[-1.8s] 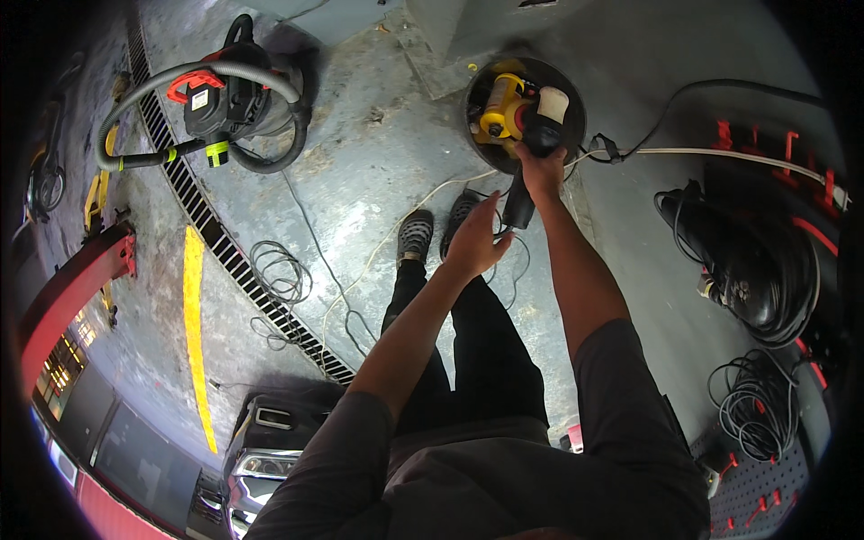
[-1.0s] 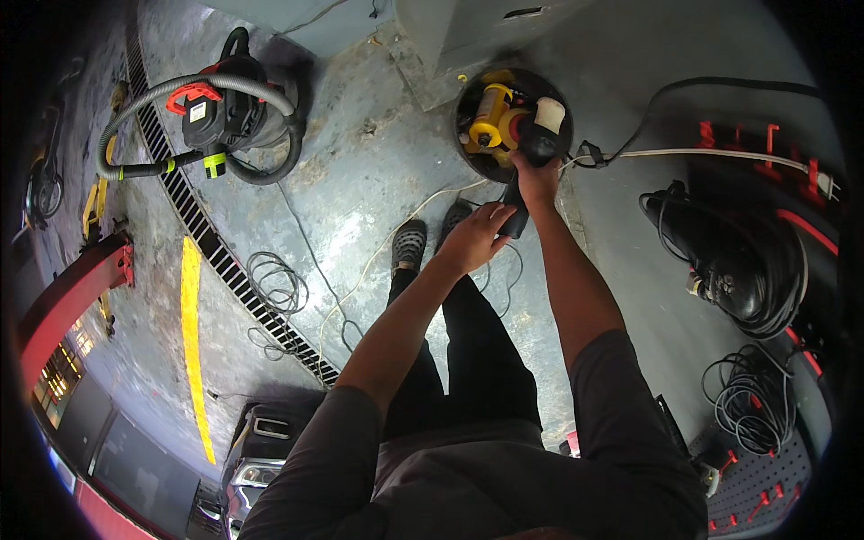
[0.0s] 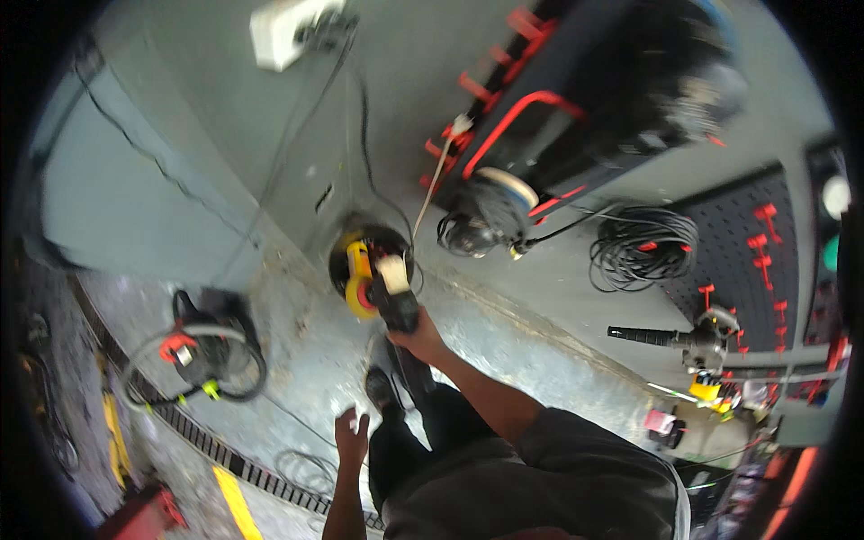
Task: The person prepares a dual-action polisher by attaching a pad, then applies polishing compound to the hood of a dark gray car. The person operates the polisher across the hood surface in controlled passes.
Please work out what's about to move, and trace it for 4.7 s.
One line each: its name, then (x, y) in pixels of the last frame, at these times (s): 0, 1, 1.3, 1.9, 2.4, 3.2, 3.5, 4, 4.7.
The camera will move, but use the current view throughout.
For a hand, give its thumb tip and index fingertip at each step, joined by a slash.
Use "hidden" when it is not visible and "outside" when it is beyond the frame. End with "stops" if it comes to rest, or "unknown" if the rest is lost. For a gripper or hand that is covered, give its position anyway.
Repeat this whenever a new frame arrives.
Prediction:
black polisher with cream grip: (398, 306) (660, 503) (676, 510) (689, 501) (683, 503) (677, 510) (677, 520) outside outside
yellow foam pad: (358, 297) (709, 471) (719, 472) (722, 450) (836, 305) (831, 347) stops
green foam pad: (832, 254) (832, 254) (832, 254) (832, 254) (832, 254) (740, 404) (705, 436) (688, 517) (683, 527)
left hand: (366, 419)/(350, 409) (732, 437)/(719, 443) (716, 436)/(698, 467) (728, 443)/(722, 451) (826, 285)/(825, 266) unknown
right hand: (387, 338)/(403, 310) (638, 523)/(675, 486) (659, 527)/(689, 496) (674, 508)/(699, 494) (673, 503)/(685, 502) (670, 514)/(678, 510) (672, 522)/(677, 522) outside outside

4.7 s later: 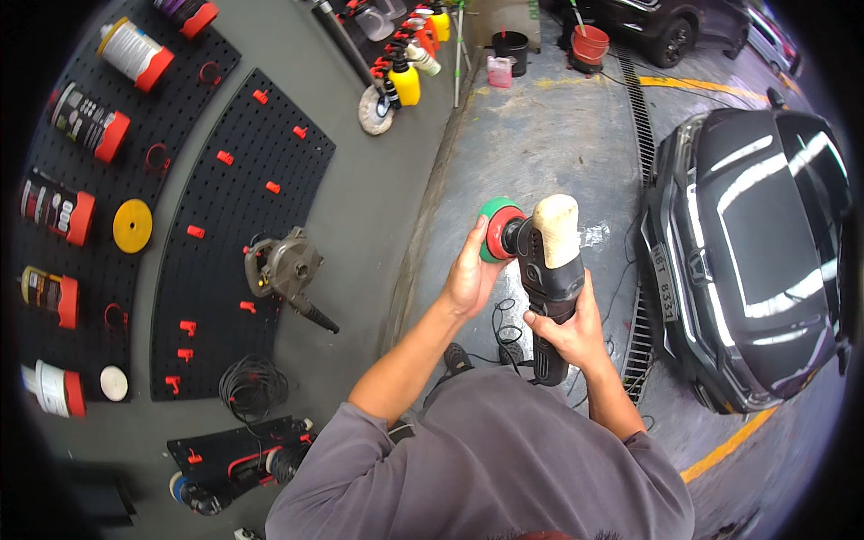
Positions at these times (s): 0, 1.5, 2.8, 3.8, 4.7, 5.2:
black polisher with cream grip: (551, 277) (370, 454) (371, 444) stops
green foam pad: (494, 225) (369, 464) (374, 456) stops
left hand: (471, 216)/(508, 209) (465, 462)/(467, 464) (435, 452)/(431, 456) (543, 436)/(546, 432) (532, 443)/(538, 438) (522, 451)/(528, 447)
right hand: (528, 316)/(555, 264) (377, 462)/(365, 446) (379, 454)/(367, 438) stops

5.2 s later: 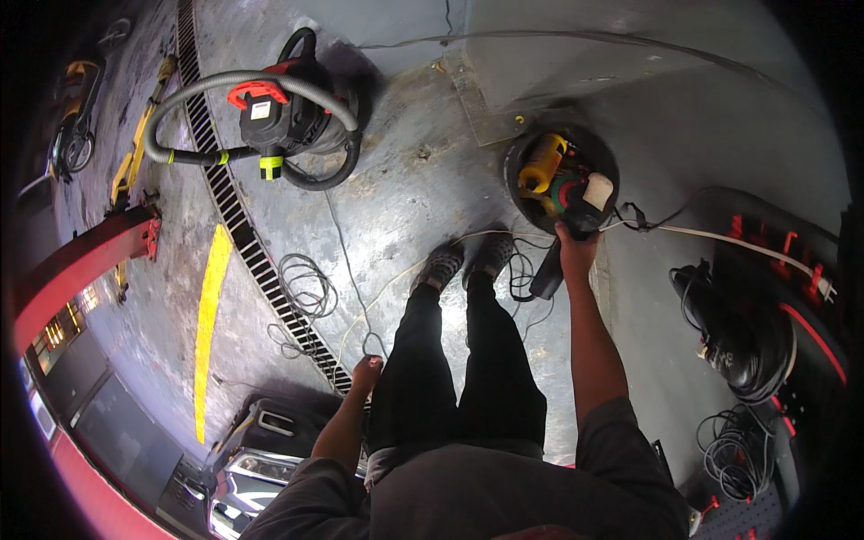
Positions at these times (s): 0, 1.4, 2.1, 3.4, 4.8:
black polisher with cream grip: (579, 221) outside outside outside outside
green foam pad: (560, 192) outside outside hidden hidden
left hand: (381, 359)/(378, 357) outside outside unknown
right hand: (555, 222)/(584, 221) outside outside outside outside

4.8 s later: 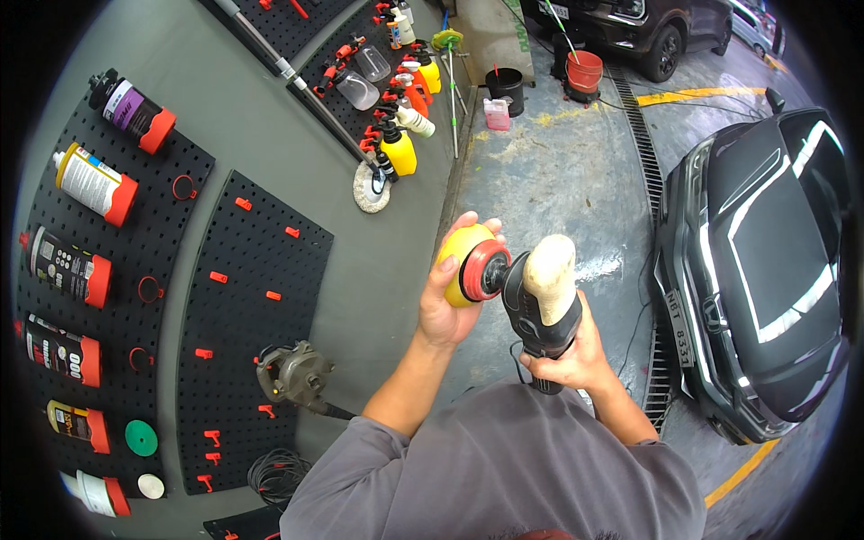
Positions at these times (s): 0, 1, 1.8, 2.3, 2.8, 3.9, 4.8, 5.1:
black polisher with cream grip: (544, 313) (333, 328) (338, 345) (341, 346) (368, 329) (660, 392) (717, 374) (714, 405)
yellow foam pad: (462, 263) (292, 308) (301, 333) (308, 332) (344, 298) (675, 361) (720, 354) (715, 393)
black compound bottle with purple label: (132, 111) (132, 111) (160, 73) (144, 95) hidden outside hidden hidden
left hand: (447, 258)/(470, 213) (349, 339)/(349, 329) (354, 353)/(354, 345) (357, 355)/(357, 348) (378, 348)/(381, 340) (657, 408)/(650, 399) (719, 391)/(710, 389) (718, 417)/(708, 417)
right hand: (525, 359)/(545, 285) (201, 120)/(186, 93) (99, 60)/(116, 44) (139, 88)/(121, 110) unknown

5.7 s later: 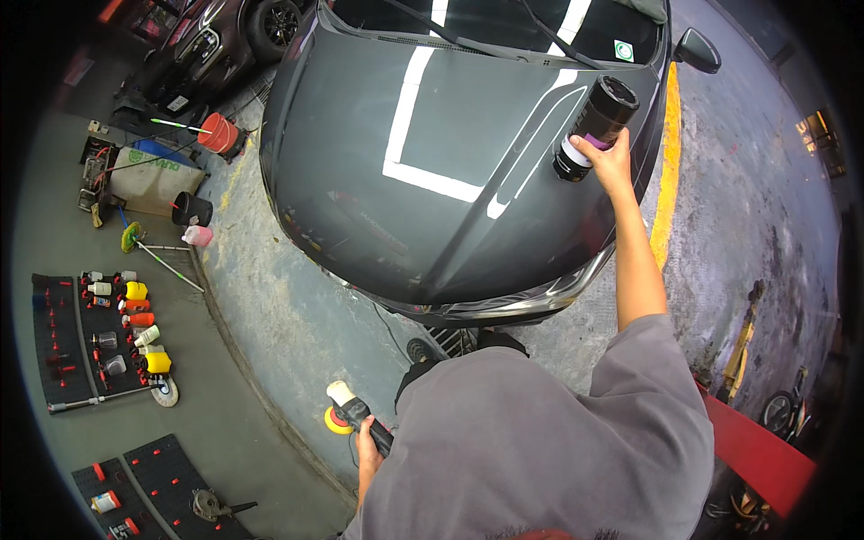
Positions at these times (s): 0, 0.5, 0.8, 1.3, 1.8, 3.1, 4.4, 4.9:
black compound bottle with purple label: (595, 128) (661, 77) (674, 86) (668, 100) (619, 131) (622, 172) (695, 110) (673, 194)
right hand: (573, 137)/(601, 124) (634, 81)/(661, 70) (648, 87)/(669, 77) (651, 93)/(672, 82) (592, 138)/(612, 121) (601, 174)/(619, 161) (676, 101)/(691, 100) (657, 188)/(672, 182)

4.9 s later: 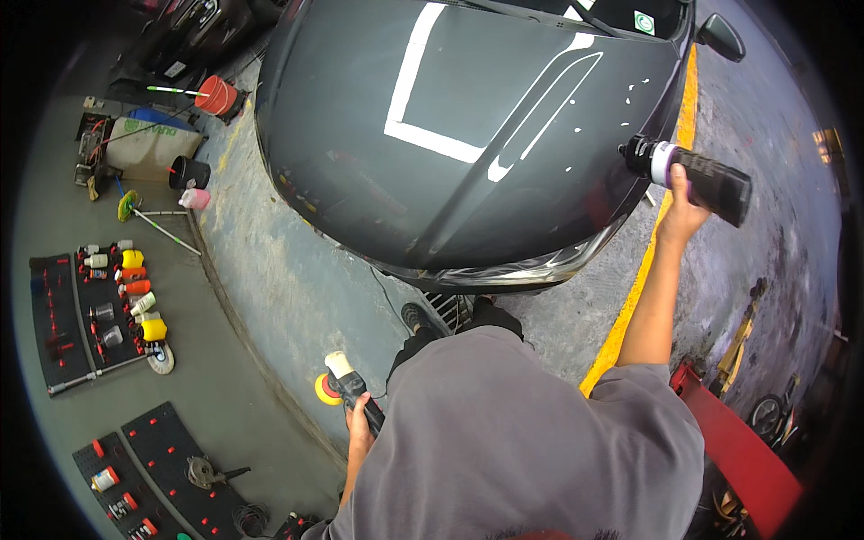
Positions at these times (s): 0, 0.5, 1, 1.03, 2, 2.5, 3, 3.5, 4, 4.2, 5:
black polisher with cream grip: (350, 386) (349, 407) (336, 440) (335, 444) (300, 455) (254, 445) (181, 440) (192, 444) (214, 471) (224, 481) (265, 521)
yellow foam pad: (327, 389) (329, 411) (323, 452) (323, 456) (309, 475) (261, 463) (182, 455) (179, 450) (192, 476) (196, 485) (240, 530)
black compound bottle with purple label: (690, 177) (679, 165) (329, 256) (309, 284) (87, 450) (92, 458) stops
left hand: (366, 394)/(367, 397) (362, 407)/(364, 408) (342, 439)/(346, 437) (339, 439)/(344, 437) (295, 449)/(302, 450) (248, 437)/(261, 444) (195, 446)/(187, 447) (239, 466)/(223, 467) (262, 481)/(247, 489) (278, 490)/(260, 499) (317, 522)/(299, 531)
right hand: (676, 167)/(692, 163) (655, 152)/(671, 150) (331, 235)/(324, 243) (308, 255)/(305, 264) (81, 442)/(80, 449) (82, 441)/(87, 457) (189, 447)/(182, 435) (194, 456)/(189, 440) (220, 490)/(204, 468) (229, 503)/(211, 478) outside/(251, 519)

